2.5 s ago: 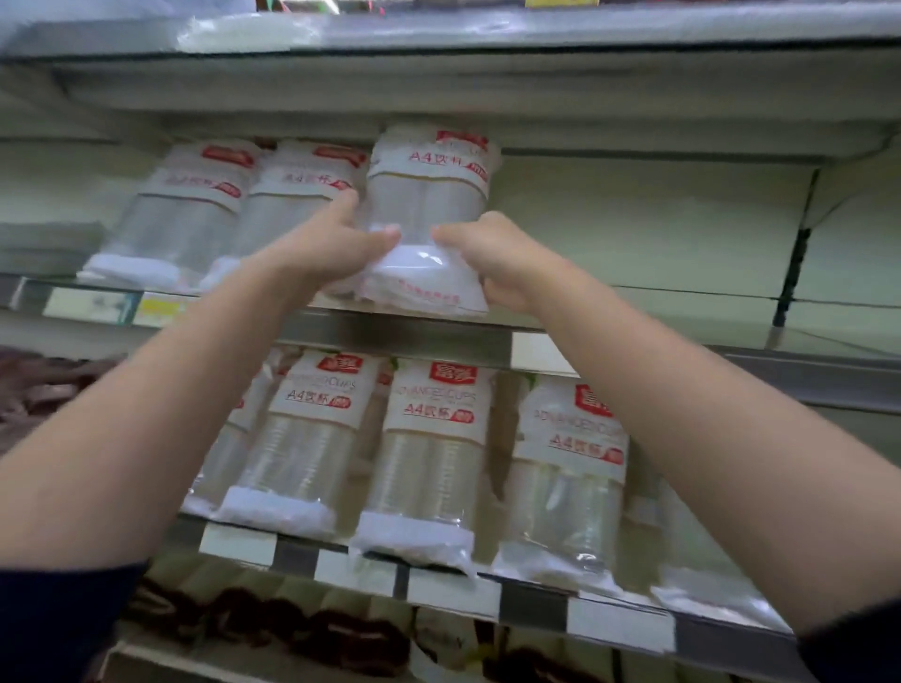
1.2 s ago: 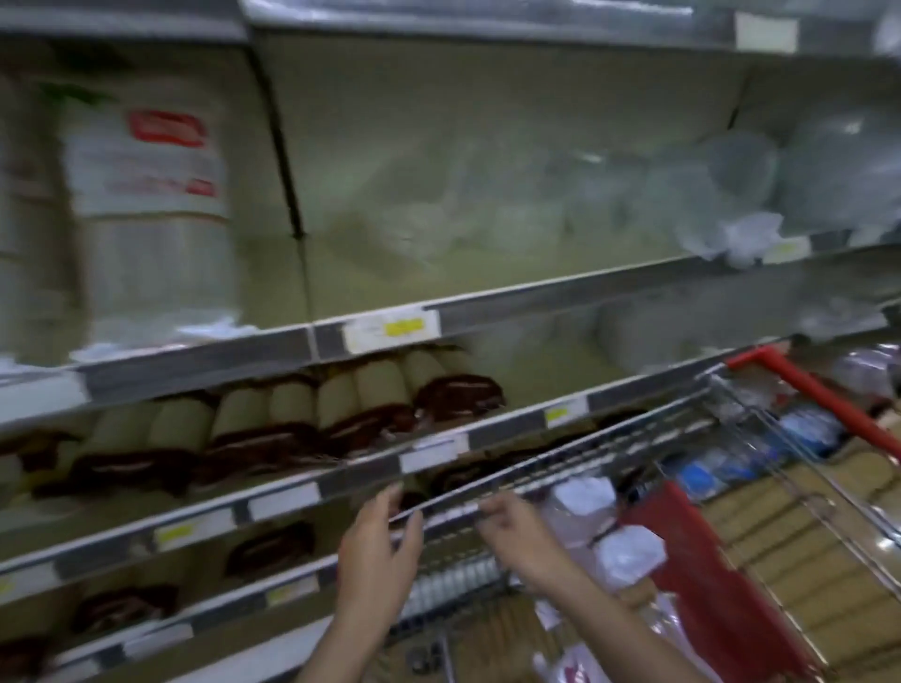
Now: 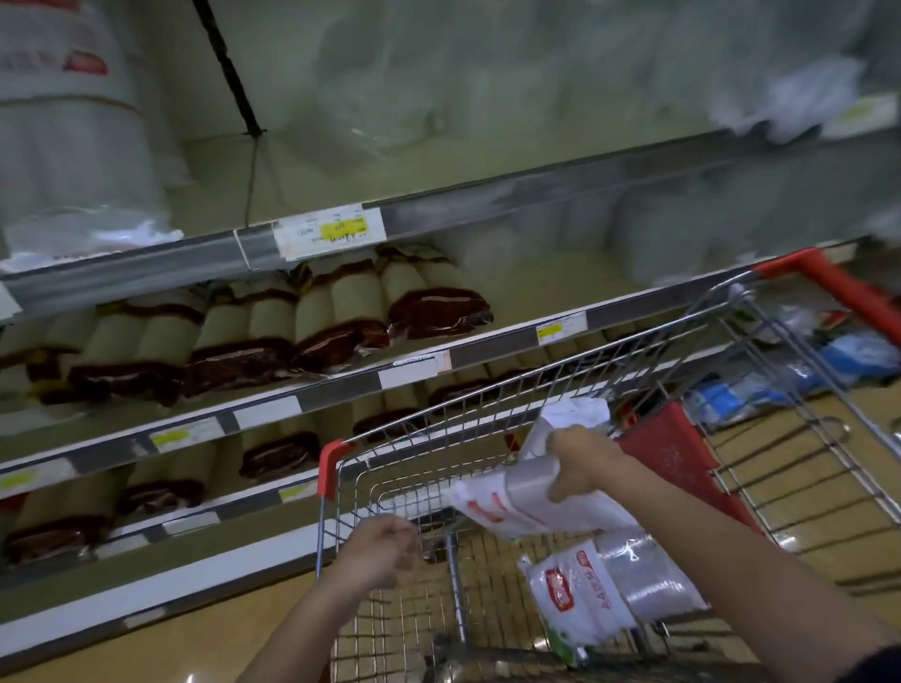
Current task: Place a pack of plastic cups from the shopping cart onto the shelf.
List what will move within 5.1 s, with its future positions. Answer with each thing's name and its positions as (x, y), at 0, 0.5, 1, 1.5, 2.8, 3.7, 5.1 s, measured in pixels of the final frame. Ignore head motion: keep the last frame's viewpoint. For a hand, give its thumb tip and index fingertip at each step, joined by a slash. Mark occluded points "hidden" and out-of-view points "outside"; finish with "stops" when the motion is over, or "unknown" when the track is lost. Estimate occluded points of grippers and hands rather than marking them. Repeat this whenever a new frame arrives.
pack of clear plastic cups: (542, 500) (196, 364) outside outside outside stops
pack of clear plastic cups: (563, 425) (563, 425) hidden hidden hidden (557, 448) (324, 426)
left hand: (410, 526)/(423, 536) (312, 522)/(319, 456) unknown
right hand: (548, 492)/(556, 461) (365, 405)/(358, 369) unknown

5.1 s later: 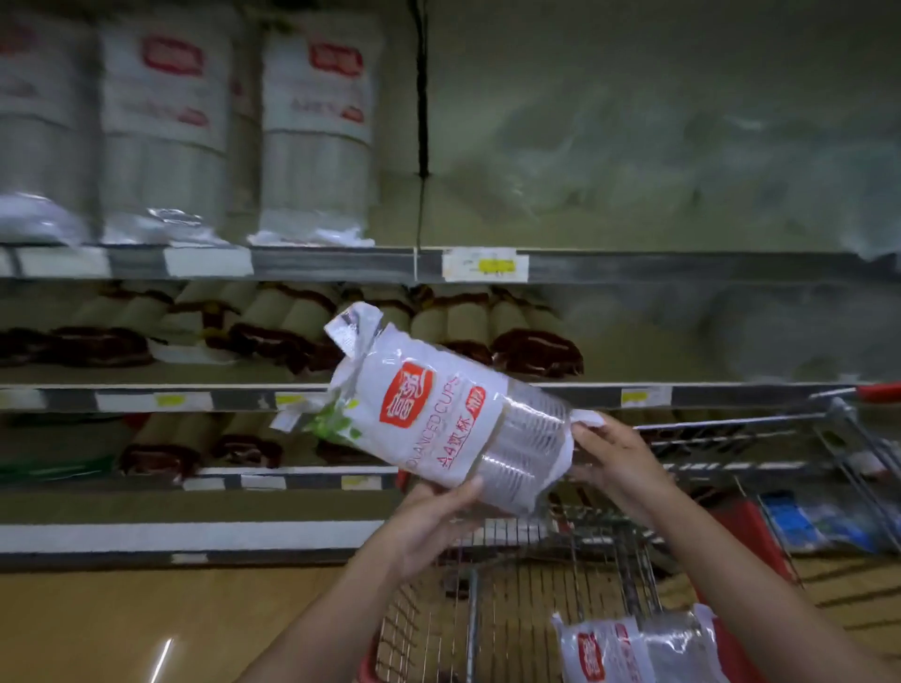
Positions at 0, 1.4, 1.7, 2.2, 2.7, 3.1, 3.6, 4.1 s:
pack of clear plastic cups: (443, 418) outside stops
pack of clear plastic cups: (641, 651) (641, 651) (641, 651) (641, 651) (641, 651) (641, 651) (637, 656) (643, 670)
left hand: (491, 487)/(480, 458) outside outside outside (404, 238)/(383, 181) (561, 494)/(542, 466) (569, 567)/(567, 565) (507, 598)/(503, 602)
right hand: (570, 428)/(550, 423) outside outside outside (422, 245)/(421, 208) (630, 527)/(627, 515) (655, 624)/(637, 588) (637, 640)/(626, 605)

